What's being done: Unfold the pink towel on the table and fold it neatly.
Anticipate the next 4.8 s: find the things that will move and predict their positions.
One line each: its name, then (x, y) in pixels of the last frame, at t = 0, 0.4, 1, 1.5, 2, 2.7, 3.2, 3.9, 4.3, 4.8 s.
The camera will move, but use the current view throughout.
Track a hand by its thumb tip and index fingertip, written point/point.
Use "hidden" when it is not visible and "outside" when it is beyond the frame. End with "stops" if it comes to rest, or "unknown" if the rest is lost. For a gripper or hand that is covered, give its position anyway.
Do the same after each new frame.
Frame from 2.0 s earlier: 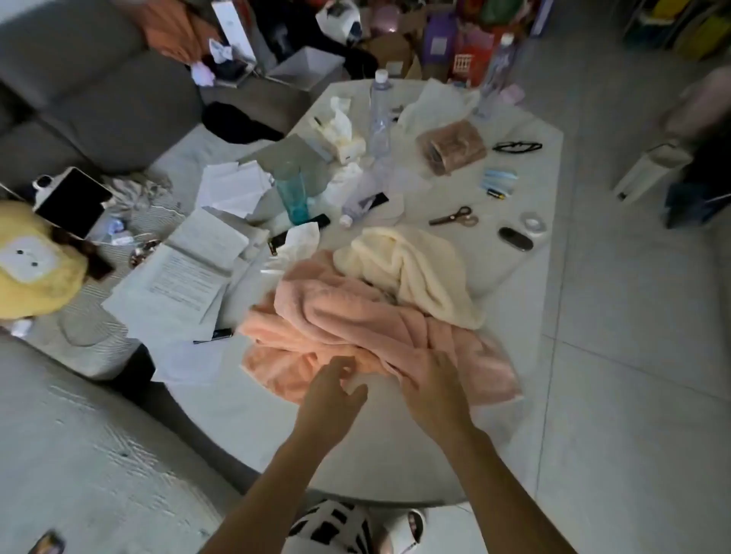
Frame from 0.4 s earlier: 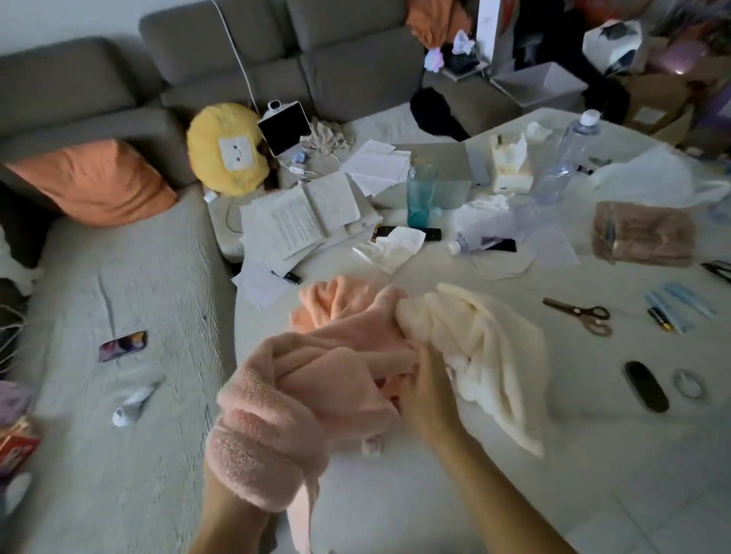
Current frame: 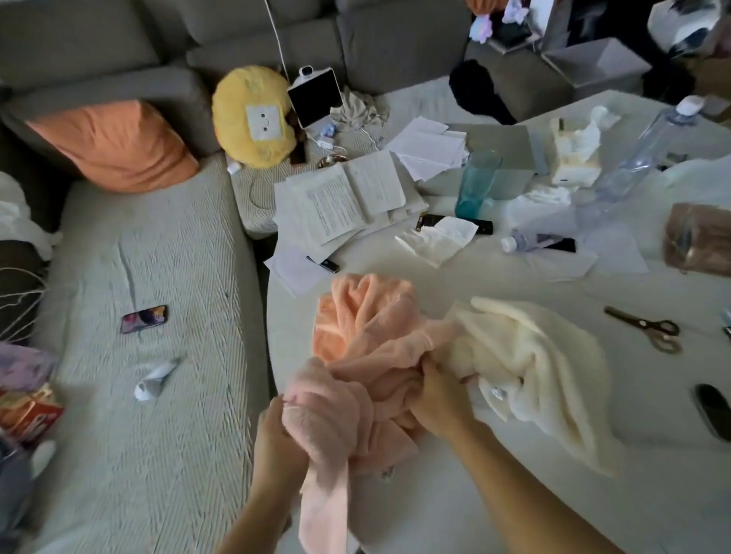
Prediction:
pink towel: (354, 400) (378, 391) (661, 337) (453, 387) (415, 512) (417, 530) (400, 511) (454, 433) (452, 480) (461, 475)
orange towel: (360, 312) (360, 312) (431, 276) (420, 277) stops
left hand: (314, 419)/(316, 390) (353, 383)/(351, 341) (455, 296)/(448, 277) (419, 439)/(419, 424) outside/(406, 543) (313, 537)/(330, 528) (312, 535)/(324, 515) (276, 396)/(301, 384) (298, 487)/(306, 487) outside/(439, 494)
right hand: (411, 389)/(414, 357) (379, 372)/(393, 349) outside (402, 487)/(417, 430) (428, 494)/(400, 474) outside/(591, 553) (476, 507)/(488, 512) (610, 450)/(633, 409) (643, 539)/(649, 514) (522, 504)/(550, 448)

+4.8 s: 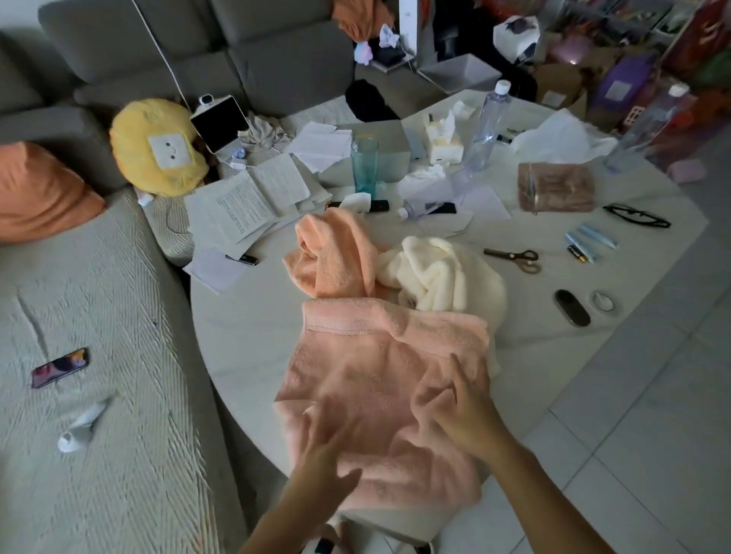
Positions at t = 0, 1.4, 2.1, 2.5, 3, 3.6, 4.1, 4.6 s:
pink towel: (383, 394) (394, 379) (408, 392) (403, 421) (403, 436) (401, 441) (386, 373) (379, 379)
left hand: (357, 473)/(366, 414) (315, 426)/(305, 424) (217, 334)/(212, 308) (259, 396)/(260, 360) (286, 461)/(281, 442) (295, 375)/(282, 398) (277, 341)/(284, 345) (307, 350)/(310, 333)
right hand: (431, 400)/(448, 354) (470, 424)/(467, 427) (589, 341)/(585, 310) (557, 357)/(554, 365) (524, 450)/(515, 443) (486, 383)/(482, 393) (493, 399)/(497, 377) (454, 353)/(456, 357)

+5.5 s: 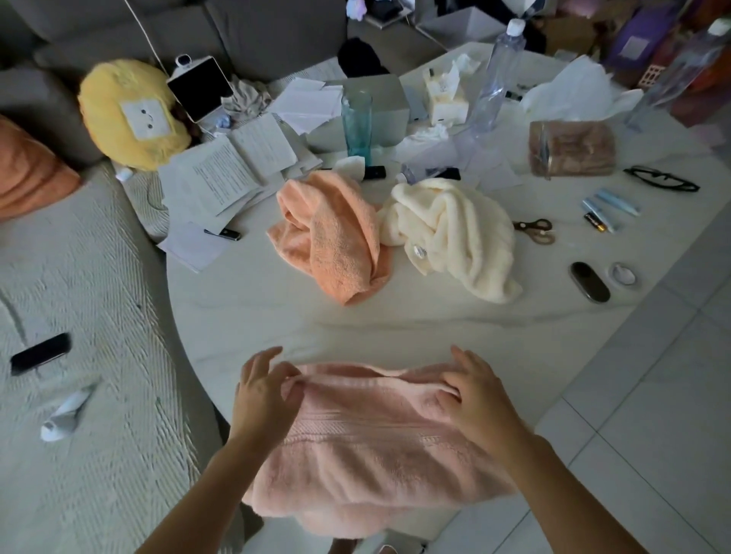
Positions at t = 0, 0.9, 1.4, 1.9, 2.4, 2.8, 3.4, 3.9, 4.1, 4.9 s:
pink towel: (371, 443) (382, 435) (385, 429) (385, 428) (381, 427) (380, 426) (414, 341) (412, 351) (410, 342) (388, 449)
left hand: (297, 390)/(297, 382) (284, 376)/(281, 384) (267, 365)/(277, 365) (275, 369)/(281, 367) (272, 374)/(279, 370) (264, 372)/(272, 370) (137, 238)/(168, 212) (214, 295)/(194, 309) (209, 262)/(205, 274) (216, 440)/(223, 456)
right hand: (440, 392)/(442, 395) (458, 396)/(461, 389) (461, 382)/(480, 333) (467, 366)/(474, 355) (455, 351)/(453, 346) (461, 359)/(454, 320) (657, 235)/(693, 247) (651, 273)/(628, 255) (653, 222)/(641, 220) (567, 415)/(572, 435)

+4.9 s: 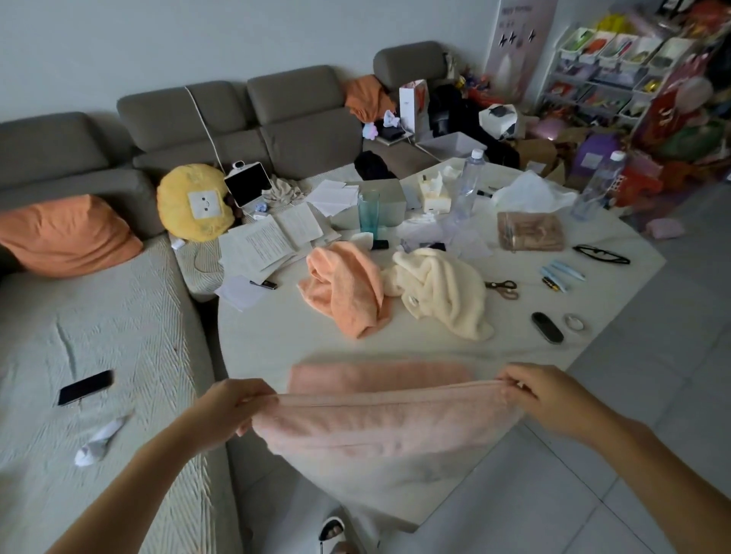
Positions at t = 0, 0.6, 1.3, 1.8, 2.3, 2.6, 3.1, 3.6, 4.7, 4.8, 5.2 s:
pink towel: (383, 409) (382, 432) (399, 411) (402, 404) (397, 396) (405, 394) (373, 415) (359, 431) (398, 401) (399, 393) (395, 398)
left hand: (267, 401)/(272, 410) (290, 380)/(291, 390) (377, 397)/(375, 368) (348, 398)/(332, 366) (322, 376)/(312, 359) (337, 373)/(331, 371) (297, 417)/(296, 411) (268, 504)/(303, 461) (383, 340)/(378, 333) (385, 339)/(387, 316) (395, 369)/(405, 347)
right hand: (504, 392)/(503, 398) (453, 367)/(452, 369) (405, 411)/(414, 373) (475, 393)/(492, 374) (472, 371)/(478, 361) (360, 417)/(372, 384) (364, 516)/(359, 456) (336, 512)/(344, 488) (447, 375)/(461, 375) (438, 374)/(462, 359) (422, 367)/(443, 352)

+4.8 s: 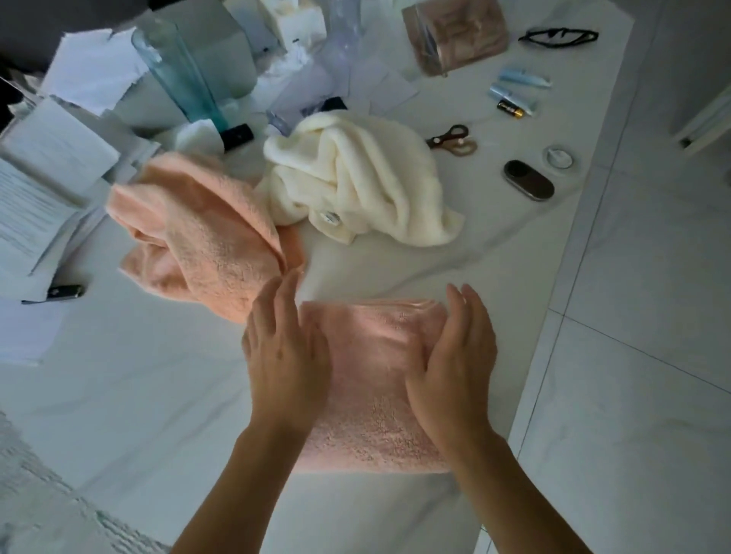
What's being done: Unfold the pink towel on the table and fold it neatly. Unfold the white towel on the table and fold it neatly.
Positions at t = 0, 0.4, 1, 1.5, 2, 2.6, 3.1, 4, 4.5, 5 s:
pink towel: (368, 386) (363, 386) (367, 403) (474, 301) (500, 259) stops
cream-white towel: (356, 177) (356, 177) (356, 177) (356, 177) (349, 166) (304, 276) (309, 374) (327, 364) (299, 373) (316, 370)
left hand: (310, 318)/(296, 276) (348, 355)/(348, 307) (297, 401)/(295, 403) (450, 346)/(445, 359) (405, 372)/(403, 366) (212, 346)/(279, 331) (226, 403)/(262, 390) (271, 392)/(272, 389) (209, 502)/(219, 459) (290, 412)/(289, 403)
right hand: (417, 333)/(445, 293) (387, 328)/(408, 286) (442, 402)/(433, 414) (558, 245)/(550, 243) (366, 209)/(381, 135) (292, 407)/(308, 400) (275, 392)/(279, 392) (398, 381)/(404, 383) (367, 434)/(383, 420) (423, 371)/(424, 366)

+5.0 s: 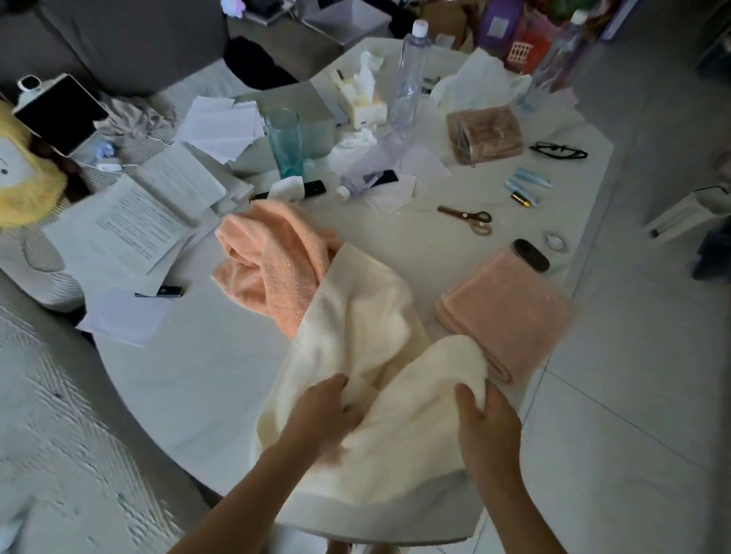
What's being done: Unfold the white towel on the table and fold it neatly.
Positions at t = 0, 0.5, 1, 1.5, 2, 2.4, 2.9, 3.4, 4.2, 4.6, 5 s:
cream-white towel: (371, 377) (352, 380) (353, 377) (381, 388) (383, 393) (388, 393) (383, 407) (380, 445) (383, 449) (382, 445) (366, 460)
left hand: (355, 405)/(352, 399) (279, 308)/(291, 309) (371, 277)/(367, 270) (278, 297)/(289, 305) (266, 398)/(247, 391) (307, 471)/(290, 451) (242, 447)/(244, 461) (261, 542)/(267, 542) (277, 385)/(255, 343) (265, 333)/(278, 329) (284, 356)/(296, 327)
right hand: (460, 383)/(460, 380) (434, 376)/(429, 380) (423, 356)/(426, 354) (487, 392)/(479, 385) (467, 392)/(481, 356) (495, 462)/(494, 461) (526, 445)/(521, 448) (506, 489)/(504, 499) (415, 360)/(404, 350) (391, 368)/(401, 375) (379, 395)/(383, 397)

